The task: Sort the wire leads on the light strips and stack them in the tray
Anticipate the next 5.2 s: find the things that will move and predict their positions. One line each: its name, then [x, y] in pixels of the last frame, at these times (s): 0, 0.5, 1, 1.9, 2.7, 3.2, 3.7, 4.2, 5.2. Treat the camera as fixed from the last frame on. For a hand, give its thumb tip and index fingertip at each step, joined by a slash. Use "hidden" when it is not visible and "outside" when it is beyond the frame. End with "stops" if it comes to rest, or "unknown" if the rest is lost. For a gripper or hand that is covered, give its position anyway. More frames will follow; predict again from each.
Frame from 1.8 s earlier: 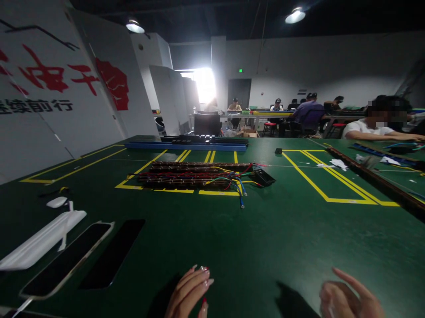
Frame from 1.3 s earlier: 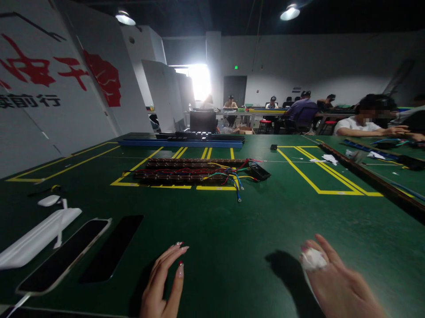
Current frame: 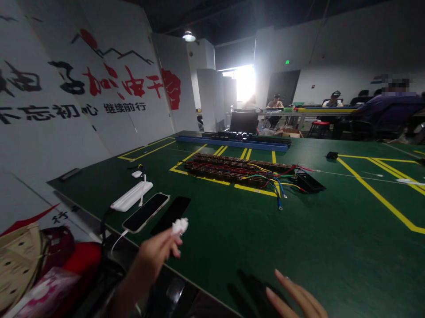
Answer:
crumpled white tissue: [180, 227] [120, 184] [126, 187] stops
bundle of wired light strips: [234, 170] [234, 170] [234, 170] [229, 166] [248, 176] [330, 211] [389, 217] [400, 232] outside
left hand: [176, 235]/[182, 234] [122, 186]/[117, 186] [130, 172]/[122, 173] [239, 181]/[241, 166] [248, 193]/[253, 171] [320, 228]/[338, 204] [374, 252]/[389, 216] [240, 190]/[242, 188] [244, 197]/[247, 194]

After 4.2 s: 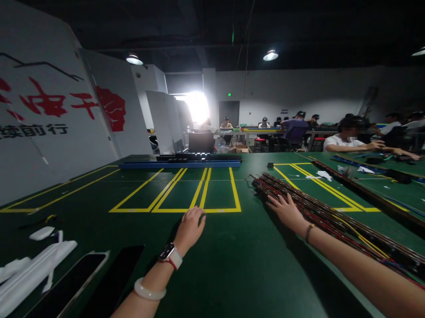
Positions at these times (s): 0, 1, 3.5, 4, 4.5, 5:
bundle of wired light strips: [315, 216] [325, 196] [356, 214] [329, 201] stops
single light strip with colored leads: hidden hidden hidden hidden [343, 218] [331, 223]
left hand: [204, 217]/[206, 213] [208, 224]/[211, 219] [203, 228]/[205, 222] [205, 228]/[205, 224] [205, 231]/[206, 227] [206, 233]/[207, 229]
right hand: [278, 211]/[266, 204] [312, 207]/[302, 200] [387, 246]/[385, 244] outside [382, 258]/[412, 269] [357, 255]/[381, 262]

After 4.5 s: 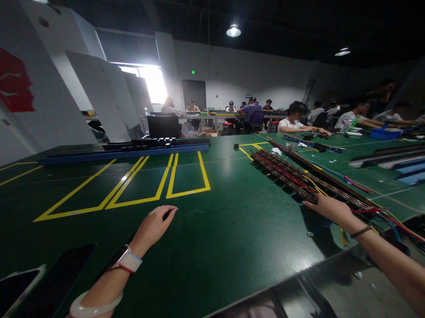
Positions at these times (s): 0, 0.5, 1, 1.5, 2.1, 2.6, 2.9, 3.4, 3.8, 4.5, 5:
single light strip with colored leads: [286, 180] [277, 185] [231, 183] [159, 191] [138, 199] stops
left hand: [174, 213]/[176, 210] [175, 215]/[177, 211] [176, 212]/[178, 203] [175, 211]/[176, 197] [177, 209]/[179, 209] [190, 205]/[194, 207] [193, 202]/[197, 203] [192, 205]/[196, 204] [188, 200]/[196, 206] [191, 206]/[194, 209] [191, 205]/[197, 210]
right hand: [305, 201]/[318, 203] [291, 203]/[303, 204] [251, 194]/[258, 190] [190, 198]/[193, 191] [194, 205]/[193, 197] [194, 204]/[192, 206] [191, 206]/[192, 207] [195, 206]/[199, 207] [193, 209]/[197, 210] [195, 209]/[200, 209] [203, 202]/[209, 204]

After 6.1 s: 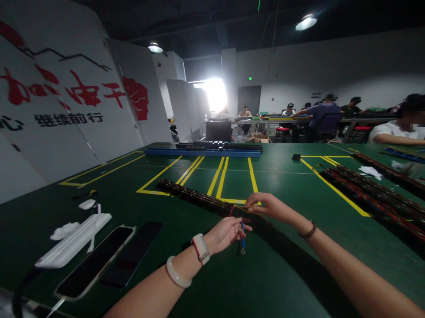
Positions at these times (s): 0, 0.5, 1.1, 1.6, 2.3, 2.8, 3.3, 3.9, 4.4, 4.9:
left hand: [241, 218]/[248, 221] [243, 222]/[246, 224] [241, 219]/[243, 224] [237, 224]/[232, 230] [245, 231]/[236, 231] [241, 231]/[237, 226] [233, 211]/[228, 208] [234, 212]/[236, 201] [232, 219]/[232, 227] [242, 220]/[245, 224]
right hand: [249, 211]/[246, 210] [217, 195]/[219, 199] [253, 216]/[252, 216] [254, 213]/[253, 213] [249, 215]/[249, 213] [251, 213]/[249, 213] [249, 215]/[248, 214] [249, 214]/[246, 215] [239, 227]/[244, 214] [244, 223]/[244, 221]

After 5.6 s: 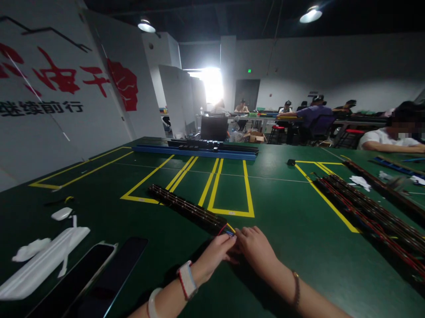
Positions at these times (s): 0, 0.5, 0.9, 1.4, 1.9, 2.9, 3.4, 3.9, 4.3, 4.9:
left hand: [237, 237]/[241, 241] [236, 231]/[239, 231] [237, 228]/[240, 232] [238, 232]/[243, 238] [238, 230]/[243, 232] [242, 236]/[243, 232] [242, 237]/[243, 232] [235, 232]/[235, 238] [230, 237]/[229, 240] [225, 217]/[225, 224]
right hand: [240, 242]/[235, 236] [242, 243]/[233, 230] [246, 240]/[246, 239] [248, 213]/[252, 214] [242, 206]/[242, 204] [217, 206]/[215, 206] [225, 208]/[221, 202] [245, 218]/[240, 217] stops

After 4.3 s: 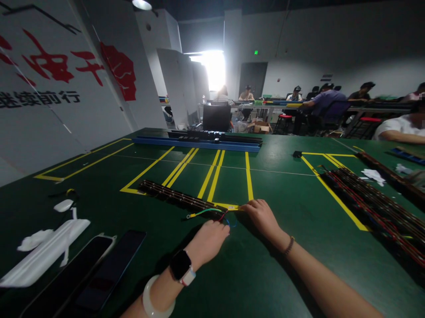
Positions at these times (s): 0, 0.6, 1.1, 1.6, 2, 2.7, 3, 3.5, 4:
left hand: [228, 233]/[227, 236] [222, 214]/[223, 219] [228, 220]/[230, 216] [231, 229]/[230, 233] [233, 228]/[233, 227] [233, 225]/[236, 227] [234, 224]/[235, 232] [233, 226]/[234, 234] [232, 227]/[237, 237]
right hand: [246, 211]/[242, 209] [246, 212]/[241, 211] [244, 213]/[241, 213] [239, 221]/[239, 213] [235, 231]/[240, 229] [237, 230]/[235, 231] [236, 237]/[230, 227] [239, 237]/[245, 241] [242, 204]/[249, 208]

